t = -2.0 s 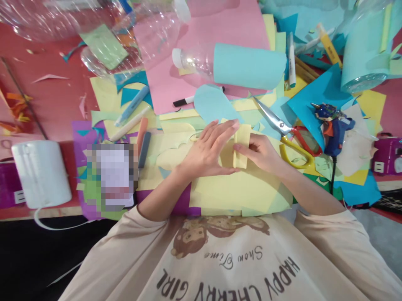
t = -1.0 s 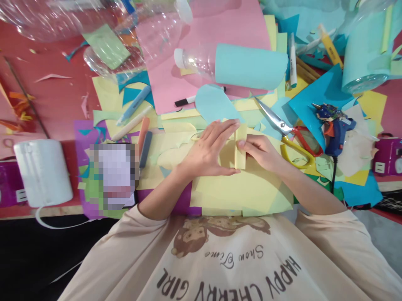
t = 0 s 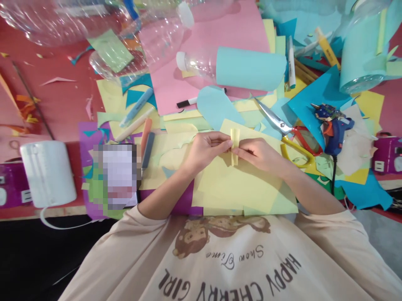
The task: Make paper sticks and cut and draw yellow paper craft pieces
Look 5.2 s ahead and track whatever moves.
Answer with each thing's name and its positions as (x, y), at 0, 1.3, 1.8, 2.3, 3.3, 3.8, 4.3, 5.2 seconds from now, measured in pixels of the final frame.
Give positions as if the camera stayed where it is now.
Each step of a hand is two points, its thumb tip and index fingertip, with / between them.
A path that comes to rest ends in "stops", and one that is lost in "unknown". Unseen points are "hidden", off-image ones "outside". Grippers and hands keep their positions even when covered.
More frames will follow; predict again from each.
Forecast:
rolled yellow paper stick: (235, 147) (230, 144) (227, 143) (226, 139) (227, 140) (227, 140) (226, 138) (221, 132)
dark blue hot glue gun: (335, 125) hidden (310, 127) (283, 110) (273, 124) (273, 125) (270, 128) (268, 132)
left hand: (237, 144)/(232, 144) (230, 137)/(227, 140) (230, 136)/(225, 138) (226, 133)/(222, 135) (228, 135)/(224, 137) (228, 135)/(224, 137) (225, 133)/(222, 135) (220, 127)/(217, 128)

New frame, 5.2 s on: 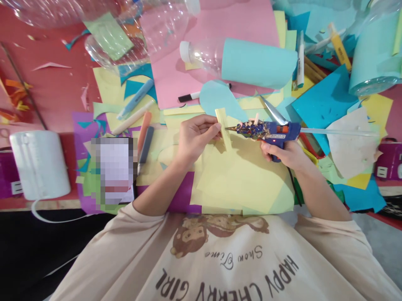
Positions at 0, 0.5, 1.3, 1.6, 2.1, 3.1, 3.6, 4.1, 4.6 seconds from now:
rolled yellow paper stick: (224, 130) (221, 126) (217, 124) (215, 122) (213, 119) (210, 116) (209, 115) (218, 123) (222, 126)
dark blue hot glue gun: (273, 132) (271, 133) (269, 135) (268, 136) (266, 136) (265, 137) (306, 121) (337, 123) (337, 122)
left hand: (223, 124)/(220, 125) (219, 120)/(216, 122) (214, 118)/(212, 119) (213, 115)/(211, 117) (211, 114)/(208, 116) (207, 110)/(204, 113) (207, 107)/(203, 113) (214, 117)/(212, 119) (219, 120)/(216, 122)
right hand: (259, 146)/(265, 151) (258, 147)/(269, 157) (257, 149)/(270, 160) (255, 150)/(269, 160) (254, 151)/(268, 160) (254, 152)/(267, 159) (295, 131)/(291, 134) (339, 122)/(345, 142) (276, 128)/(273, 133)

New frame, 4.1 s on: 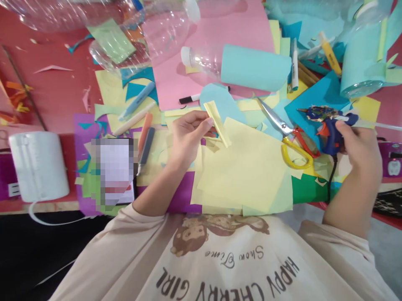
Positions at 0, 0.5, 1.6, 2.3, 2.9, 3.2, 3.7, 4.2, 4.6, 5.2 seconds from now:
rolled yellow paper stick: (218, 124) (221, 126) (237, 131) (237, 136) stops
left hand: (214, 118)/(212, 120) (219, 120)/(216, 123) (232, 132)/(225, 134) (235, 139)/(228, 116) (237, 142)/(237, 132) (236, 141)/(238, 134) (235, 140)/(237, 133) (235, 143)/(240, 134) (235, 146)/(240, 135) (234, 147)/(232, 110)
right hand: (332, 122)/(338, 142) (273, 128)/(270, 133) (242, 136)/(244, 134) (241, 138)/(243, 139) (243, 136)/(245, 138) (244, 136)/(244, 138) (245, 134)/(245, 138) (245, 134)/(245, 139) (247, 135)/(248, 119) (248, 137)/(249, 120)

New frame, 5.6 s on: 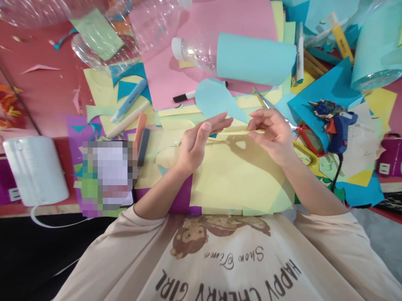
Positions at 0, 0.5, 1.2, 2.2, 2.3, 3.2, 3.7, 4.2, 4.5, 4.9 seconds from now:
left hand: (205, 122)/(227, 115) (219, 135)/(226, 107) (235, 146)/(243, 137) (233, 142)/(239, 136) (233, 141)/(238, 136) (230, 136)/(236, 137) (231, 136)/(238, 136) (232, 136)/(236, 135) stops
right hand: (248, 134)/(250, 118) (247, 137)/(248, 119) (244, 140)/(245, 123) (243, 141)/(239, 134) (243, 141)/(240, 134) (245, 141)/(240, 132) (246, 140)/(238, 134) (245, 139)/(235, 133) (245, 139)/(234, 135) (245, 141)/(232, 134)

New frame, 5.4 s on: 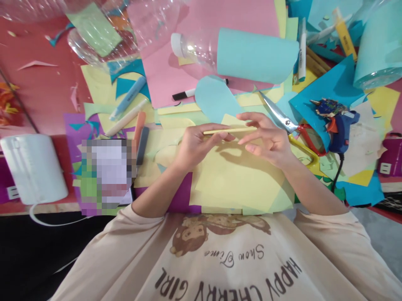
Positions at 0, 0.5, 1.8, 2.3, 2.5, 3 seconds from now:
rolled yellow paper stick: (231, 130) (233, 134) (216, 128) stops
rounded light blue paper piece: (216, 100) (216, 100) (216, 100) (220, 99) (217, 95) (226, 108)
left hand: (229, 132)/(231, 129) (232, 140)/(235, 128) (209, 121)/(213, 122) (208, 115)/(210, 102) (198, 110)/(194, 91) (202, 112)/(196, 101)
right hand: (245, 146)/(239, 145) (248, 134)/(246, 123) (254, 122)/(252, 118) (241, 132)/(234, 119) (245, 130)/(237, 116) (261, 122)/(254, 114)

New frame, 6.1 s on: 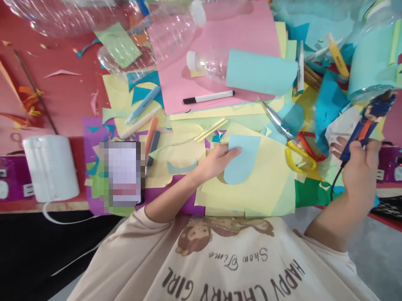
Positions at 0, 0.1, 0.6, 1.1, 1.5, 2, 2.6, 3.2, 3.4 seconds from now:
dark blue hot glue gun: hidden (363, 129) (349, 152) (272, 163) (264, 157) (261, 155) (263, 155) (268, 156) (271, 157)
rounded light blue paper piece: (241, 158) (242, 158) (241, 153) (242, 171) stops
left hand: (241, 148)/(227, 158) (241, 148)/(226, 158) (226, 161)/(229, 152) (236, 182)/(244, 170) stops

